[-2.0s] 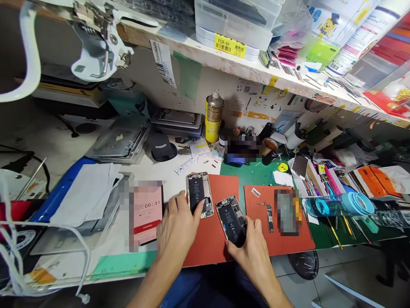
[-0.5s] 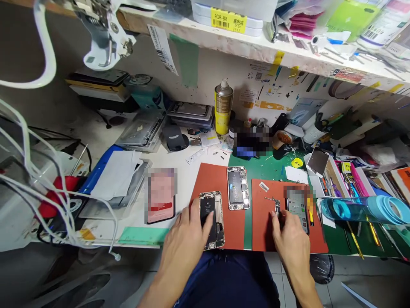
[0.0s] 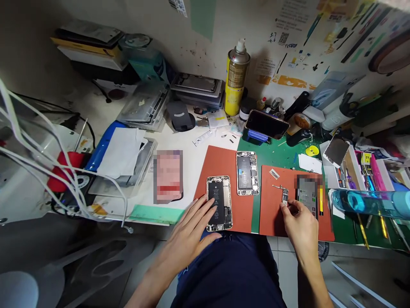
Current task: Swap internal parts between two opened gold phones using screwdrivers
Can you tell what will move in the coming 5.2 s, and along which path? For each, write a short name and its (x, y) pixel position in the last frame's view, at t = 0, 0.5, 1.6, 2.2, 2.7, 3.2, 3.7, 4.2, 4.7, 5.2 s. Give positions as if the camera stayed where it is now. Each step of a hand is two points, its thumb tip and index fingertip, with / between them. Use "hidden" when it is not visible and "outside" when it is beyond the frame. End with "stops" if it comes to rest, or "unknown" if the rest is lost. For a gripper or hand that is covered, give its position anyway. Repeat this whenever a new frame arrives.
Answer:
opened gold phone with empty logic board bay: (219, 204) (219, 204) (219, 203) (217, 203) (217, 203) (218, 202) (219, 200) (219, 200) (218, 198) (216, 190)
opened gold phone with logic board installed: (247, 173) (247, 173) (247, 173) (247, 173) (247, 173) (247, 173) (247, 173) (246, 172) (247, 180) (244, 200)
narrow phone logic board: (284, 197) hidden (238, 195) (233, 192) (235, 196) (254, 193) (282, 193) stops
left hand: (218, 234)/(218, 207) (219, 231)/(222, 206) (210, 205)/(221, 196) (209, 194)/(211, 180) (210, 195)/(212, 180) (211, 193)/(213, 178) (202, 199)/(205, 203) (214, 208)/(215, 205) (222, 222)/(229, 207) (222, 218)/(230, 206)

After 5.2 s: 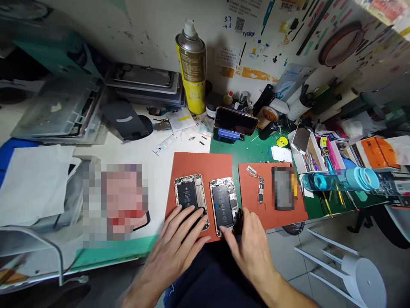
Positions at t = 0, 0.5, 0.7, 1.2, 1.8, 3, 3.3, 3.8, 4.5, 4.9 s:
left hand: (203, 233)/(210, 218) (222, 234)/(225, 224) (222, 233)/(225, 224) (223, 234)/(224, 224) (220, 241)/(219, 238) stops
right hand: (226, 225)/(238, 209) (243, 214)/(237, 215) (242, 213)/(236, 211) (239, 210)/(237, 211) (239, 214)/(241, 219) (245, 216)/(239, 211) (244, 219)/(235, 213) (245, 212)/(239, 210) (244, 214)/(234, 209) (242, 211)/(235, 212)

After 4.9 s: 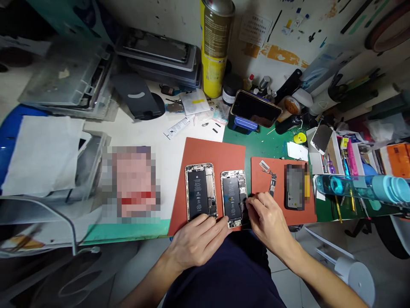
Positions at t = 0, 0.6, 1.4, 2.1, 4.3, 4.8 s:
right hand: (251, 205)/(244, 205) (252, 211)/(243, 203) (249, 205)/(244, 205) (250, 202)/(247, 207) (356, 197)/(364, 198) (365, 197)/(369, 197)

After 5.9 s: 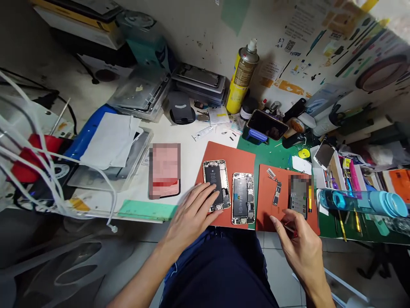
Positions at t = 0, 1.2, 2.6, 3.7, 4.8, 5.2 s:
red and silver precision screwdriver: (287, 228) (245, 204) (237, 206) (255, 203) (286, 209) (275, 209)
left hand: (218, 209)/(219, 193) (210, 208)/(216, 206) (207, 206)/(213, 207) (216, 207)/(220, 199) (265, 158)/(263, 164) (240, 157)/(241, 156)
right hand: (276, 221)/(281, 216) (239, 201)/(239, 201) (233, 206)/(231, 206) (251, 199)/(257, 203) (286, 203)/(288, 210) (272, 205)/(276, 209)

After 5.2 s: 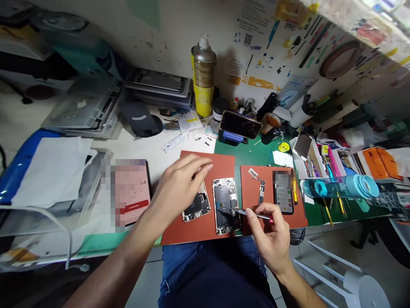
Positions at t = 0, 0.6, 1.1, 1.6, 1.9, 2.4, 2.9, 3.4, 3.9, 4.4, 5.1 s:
red and silver precision screwdriver: (255, 215) (219, 218) (216, 217) (213, 219) (212, 218) (206, 218) (203, 217) (196, 214) (200, 217) (201, 216) (206, 219)
left hand: (211, 167)/(215, 164) (189, 220)/(194, 217) (176, 222)/(191, 216) (172, 221)/(187, 218) (171, 221)/(185, 218) (171, 221)/(186, 218) (172, 221)/(186, 218) (172, 220)/(186, 215) (172, 221)/(187, 214) (172, 220)/(186, 216) (175, 220)/(187, 215)
right hand: (251, 212)/(256, 215) (216, 216)/(213, 218) (212, 216)/(211, 218) (211, 220)/(205, 221) (212, 220)/(205, 222) (206, 215)/(199, 223) (203, 213)/(200, 222) (199, 212)/(200, 224) (199, 217)/(194, 221) (202, 219)/(197, 222) (207, 220)/(200, 222)

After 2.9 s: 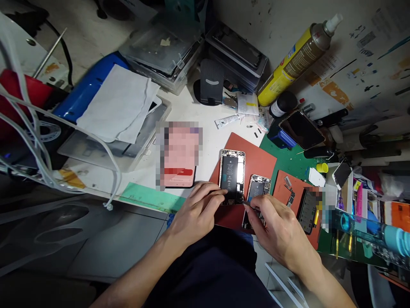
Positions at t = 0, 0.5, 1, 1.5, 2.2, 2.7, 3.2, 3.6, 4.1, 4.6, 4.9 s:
red and silver precision screwdriver: (252, 210) (245, 205) (250, 210) (249, 208) (254, 213) (286, 217) (308, 227) (304, 232) (308, 233) (298, 234) (294, 236)
left hand: (211, 199)/(227, 202) (211, 198)/(228, 199) (212, 200)/(229, 198) (212, 198)/(227, 200) (213, 200)/(228, 200) (245, 211)/(254, 204) (264, 195)/(267, 197) (286, 167)/(281, 170) (283, 158)/(277, 162) (230, 184)/(235, 181) (234, 218)/(231, 235)
right hand: (253, 207)/(250, 214) (248, 204)/(248, 216) (249, 209)/(243, 211) (250, 212)/(246, 213) (254, 214)/(249, 214) (288, 215)/(292, 217) (308, 226)/(309, 227) (307, 231)/(305, 234) (312, 233)/(311, 236) (297, 232)/(300, 234) (288, 235)/(294, 235)

